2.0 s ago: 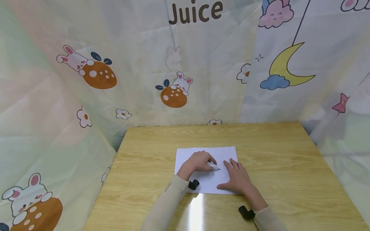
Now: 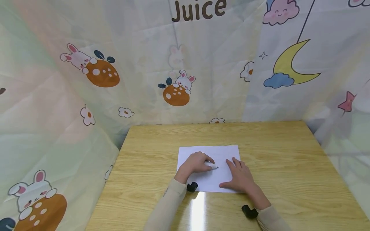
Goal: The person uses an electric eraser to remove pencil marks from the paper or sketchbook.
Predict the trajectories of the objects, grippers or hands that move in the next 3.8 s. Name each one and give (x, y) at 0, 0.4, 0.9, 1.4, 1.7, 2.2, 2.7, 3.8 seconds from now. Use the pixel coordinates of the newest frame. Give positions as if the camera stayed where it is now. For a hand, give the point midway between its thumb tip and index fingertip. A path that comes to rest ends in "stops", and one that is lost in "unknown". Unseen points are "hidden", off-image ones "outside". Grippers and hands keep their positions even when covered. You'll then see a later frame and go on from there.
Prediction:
white electric eraser: (210, 165) (209, 166) (209, 165) (191, 162) (185, 163) (171, 163) (165, 160) (158, 152)
left hand: (214, 167) (213, 167) (214, 167) (196, 163) (188, 163) (175, 162) (168, 159) (160, 152)

